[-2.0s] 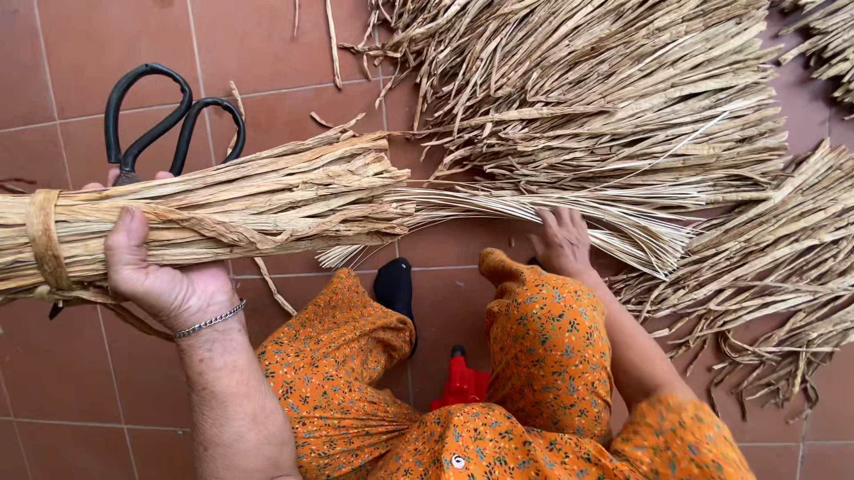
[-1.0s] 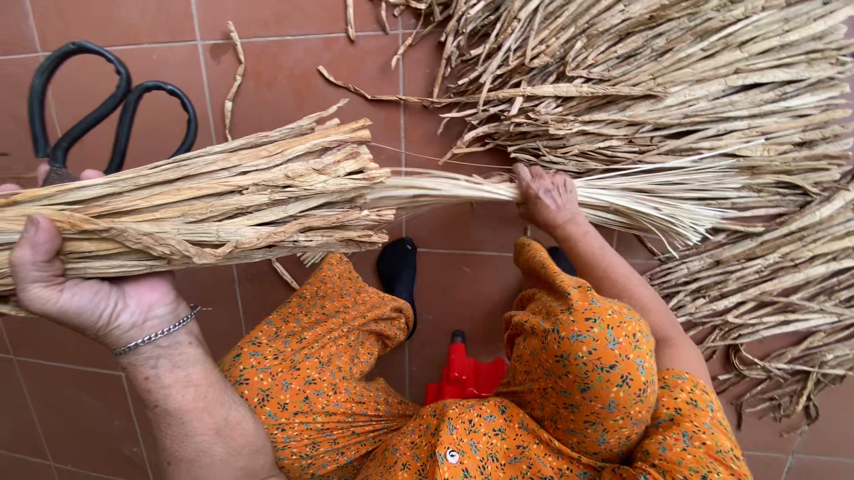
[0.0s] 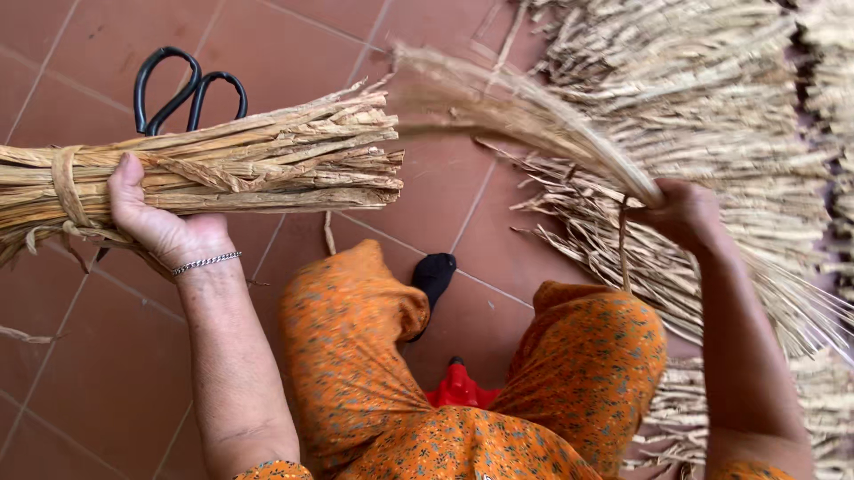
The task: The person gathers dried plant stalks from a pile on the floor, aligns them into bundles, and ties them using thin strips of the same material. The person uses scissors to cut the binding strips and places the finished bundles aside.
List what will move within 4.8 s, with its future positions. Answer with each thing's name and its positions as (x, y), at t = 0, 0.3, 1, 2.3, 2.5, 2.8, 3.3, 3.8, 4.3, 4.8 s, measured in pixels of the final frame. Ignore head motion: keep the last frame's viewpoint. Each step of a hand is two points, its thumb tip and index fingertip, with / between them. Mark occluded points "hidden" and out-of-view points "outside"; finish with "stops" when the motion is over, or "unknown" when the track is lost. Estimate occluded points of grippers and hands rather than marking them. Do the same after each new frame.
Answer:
thick tied bundle of dried stalks: (153, 176) (60, 288) (45, 418) (284, 275) (226, 303) stops
black-handled scissors: (167, 127) (48, 238) (22, 366) (376, 251) stops
bunch of thin pale strips: (627, 173) (575, 60) (365, 46) (490, 67) (477, 67) (431, 64) (420, 56) (430, 58) (321, 63) (265, 146)
long brown dried stalk: (623, 247) (555, 180) (322, 119) (436, 131) (421, 125) (383, 122) (369, 105) (358, 72) (325, 34) (268, 142)
left hand: (125, 162)/(130, 146) outside/(9, 265) (3, 410)/outside (276, 291)/(278, 281) (224, 311)/(207, 290) (246, 291)/(191, 276) (380, 194)/(390, 200) (386, 191)/(358, 161) (370, 157)/(356, 143) (312, 236)/(294, 227)
right hand: (623, 214)/(644, 200) (573, 121)/(604, 98) (358, 63)/(373, 37) (474, 85)/(483, 72) (461, 84)/(468, 70) (409, 78)/(419, 57) (408, 72)/(419, 47) (420, 56)/(441, 45) (350, 46)/(364, 23) (505, 160)/(504, 164)

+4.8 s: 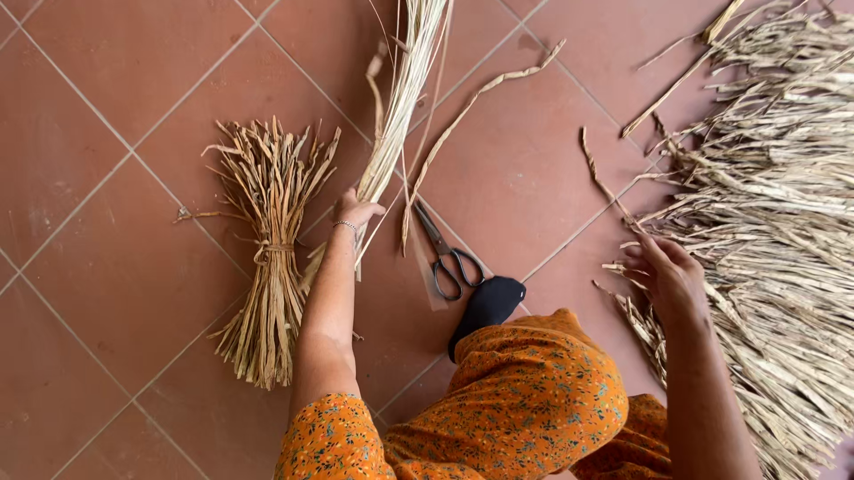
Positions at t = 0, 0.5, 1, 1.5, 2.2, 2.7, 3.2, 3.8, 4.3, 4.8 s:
bunch of thin pale strips: (396, 120) (434, 116) (434, 116) (434, 116) (434, 116) (434, 116) hidden hidden hidden hidden
long curved pale stalk: (462, 113) (462, 113) (493, 108) (477, 115) (681, 256) (745, 386) (661, 399) (685, 338) (683, 378) (674, 381)
long brown dried stalk: (376, 96) (401, 106) (485, 107) (483, 111) (769, 323) (787, 428) (675, 410) (709, 352) (701, 387) (686, 385)
left hand: (384, 213)/(366, 194) (390, 169)/(391, 177) (439, 174)/(433, 174) (497, 97)/(501, 86) (760, 249)/(772, 246) (797, 466)/(810, 428) (664, 380)/(663, 369) (647, 345)/(633, 341) (652, 381)/(639, 378) (638, 386)/(623, 383)
right hand: (647, 240)/(639, 239) (614, 320)/(610, 321) (587, 348)/(585, 348) (638, 314)/(630, 307) (765, 425)/(825, 411) outside outside outside outside (692, 454)/outside

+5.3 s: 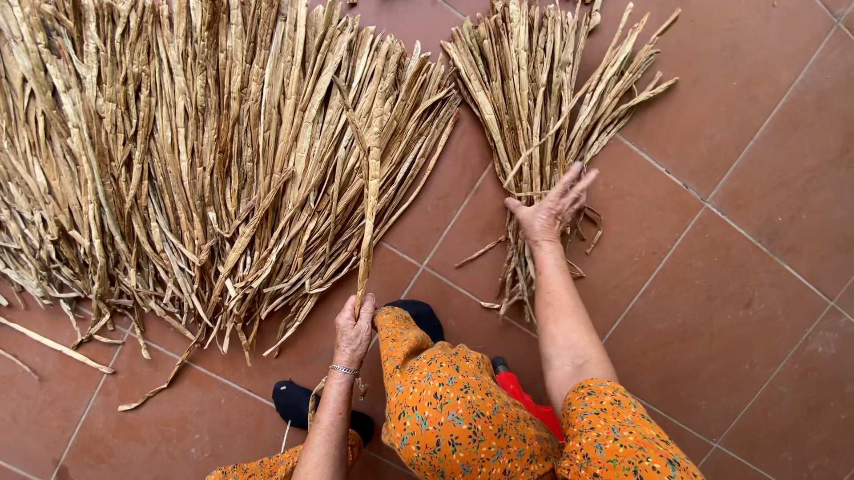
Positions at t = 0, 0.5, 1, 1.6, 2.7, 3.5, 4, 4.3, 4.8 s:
long curved pale stalk: (368, 240) (376, 226) (353, 205) (367, 185) (434, 165) (419, 164) (408, 171) (401, 187) (401, 191)
long brown dried stalk: (367, 227) (377, 213) (353, 191) (365, 170) hidden hidden hidden hidden hidden
small fanned bundle of dried stalks: (540, 160) (545, 154) (577, 146) (537, 175) (459, 199) (433, 206) (427, 213) (422, 221) (420, 229)
thin tan binding strip: hidden hidden hidden hidden (495, 141) (475, 154) (465, 172) (474, 170) (531, 170)
left hand: (372, 298)/(376, 308) (382, 290)/(386, 300) (368, 276)/(374, 283) (382, 255)/(382, 264) (473, 266)/(431, 214) (425, 260)/(414, 245) (401, 268)/(393, 246) (401, 282)/(386, 258) (405, 292)/(389, 268)
right hand: (507, 200)/(583, 165) (529, 198)/(579, 172) (567, 164)/(569, 154) (547, 188)/(512, 179) (461, 232)/(446, 220) (496, 246)/(475, 233) (472, 230)/(473, 230) (462, 222)/(464, 226) (511, 213)/(509, 215)

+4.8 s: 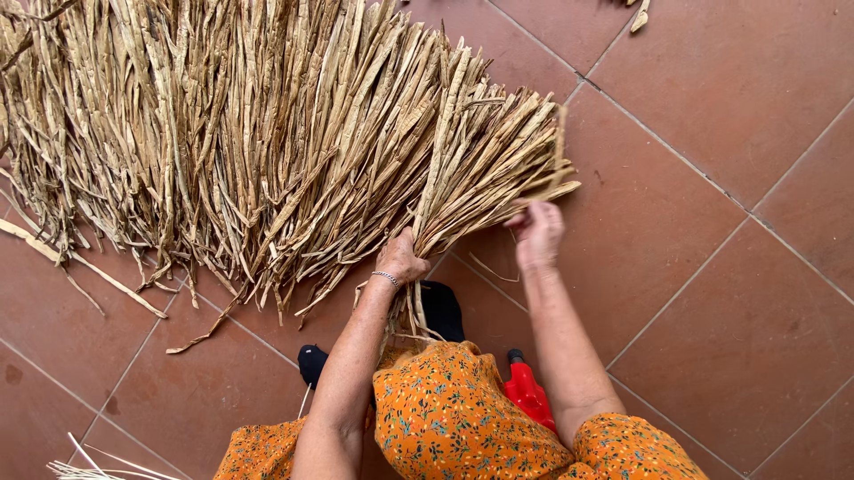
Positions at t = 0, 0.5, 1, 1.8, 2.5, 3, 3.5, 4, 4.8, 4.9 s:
long curved pale stalk: (432, 173) (431, 164) (418, 139) (432, 150) hidden hidden hidden hidden hidden hidden
small fanned bundle of dried stalks: (447, 211) (442, 199) (437, 177) (445, 199) (447, 195) (458, 202) stops
thin tan binding strip: (559, 160) (671, 227) (501, 283) (408, 208) (422, 231) (416, 230) (416, 231) (424, 222) (434, 230) (434, 225)
short bent stalk piece: hidden (498, 243) (526, 223) (586, 221) stops
left hand: (427, 269)/(415, 246) (423, 255)/(412, 240) (427, 235)/(421, 218) (440, 246)/(431, 224) (445, 248)/(421, 218) (442, 262)/(428, 234) (415, 235)/(401, 210) (433, 236)/(412, 204) (432, 235)/(430, 232) (436, 236)/(430, 232)
right hand: (536, 202)/(534, 203) (652, 243)/(648, 243) (522, 287)/(522, 280) (451, 234)/(447, 238) (444, 239)/(437, 231) (417, 237)/(419, 231) (427, 240)/(425, 231) (435, 244)/(421, 238) (434, 238)/(435, 226) (434, 236)/(435, 223)

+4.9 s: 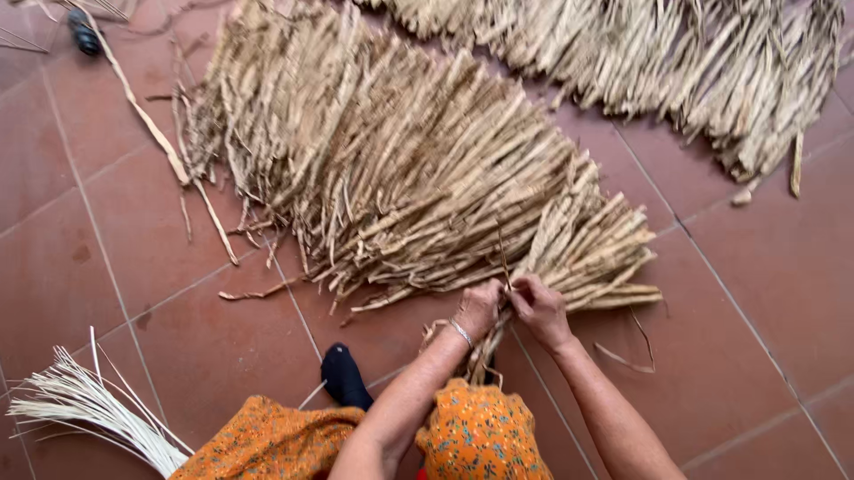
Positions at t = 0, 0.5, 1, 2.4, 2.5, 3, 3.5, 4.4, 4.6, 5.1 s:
small fanned bundle of dried stalks: (540, 273) (549, 278) (540, 280) (525, 287) (523, 287) (521, 284) (527, 283) (533, 283) (537, 278) (533, 287)
thin tan binding strip: (508, 287) (510, 297) (507, 305) (499, 309) (500, 311) (499, 306) (503, 302) (507, 296) (508, 297) (511, 303)
left hand: (502, 299)/(498, 293) (503, 301)/(503, 294) (503, 307)/(496, 305) (488, 298)/(488, 305) (490, 302)/(488, 306) (488, 293)/(480, 298) (483, 282)/(499, 291) (499, 307)/(504, 292) (500, 301)/(502, 288) (506, 307)/(502, 303)
right hand: (510, 295)/(516, 284) (513, 298)/(517, 306) (514, 307)/(511, 298) (512, 317)/(524, 315) (512, 316)/(523, 314) (512, 316)/(519, 311) (514, 313)/(510, 303) (513, 302)/(520, 291) (511, 306)/(513, 296) (517, 309)/(512, 310)

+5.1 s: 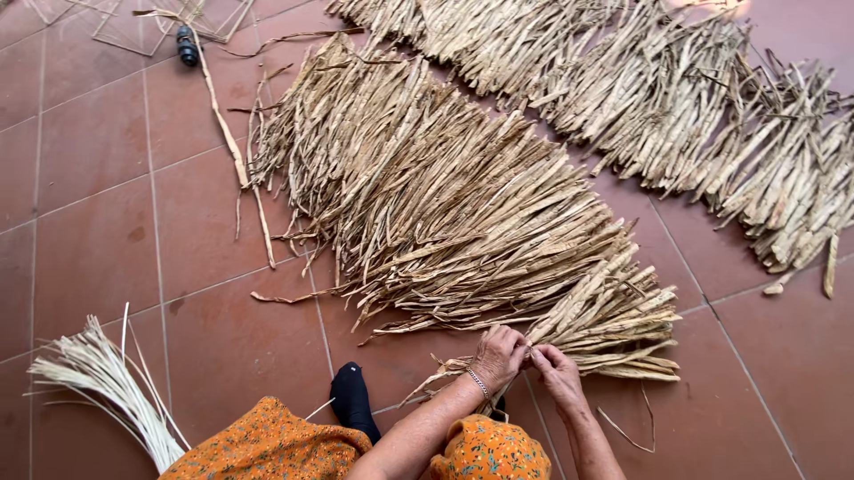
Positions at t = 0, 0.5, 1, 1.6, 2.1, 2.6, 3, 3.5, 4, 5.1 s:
small fanned bundle of dried stalks: (554, 336) (553, 338) (551, 349) (547, 344) (486, 279) (371, 234) (403, 212) (514, 192) (553, 167) (637, 92)
thin tan binding strip: (530, 348) (521, 356) (523, 371) (517, 363) (459, 278) (348, 246) (393, 215) (504, 211) (548, 175) (632, 90)
short bent stalk piece: (651, 420) (651, 420) (651, 420) (661, 411) (687, 412) outside (687, 385) (681, 371) (742, 347) (686, 169)
left hand: (525, 350)/(521, 346) (519, 355)/(507, 354) (512, 364)/(500, 359) (505, 388)/(499, 358) (445, 311)/(454, 279) (336, 292)/(336, 257) (393, 247)/(392, 226) (510, 231)/(485, 213) (547, 201)/(530, 206) (652, 133)/(608, 130)
right hand: (533, 355)/(529, 356) (532, 360)/(534, 350) (538, 374)/(544, 367) (630, 414)/(640, 404) outside/(702, 467) outside (658, 425)/(657, 427) (642, 417)/(636, 429) (694, 376)/(675, 375) (711, 198)/(663, 218)

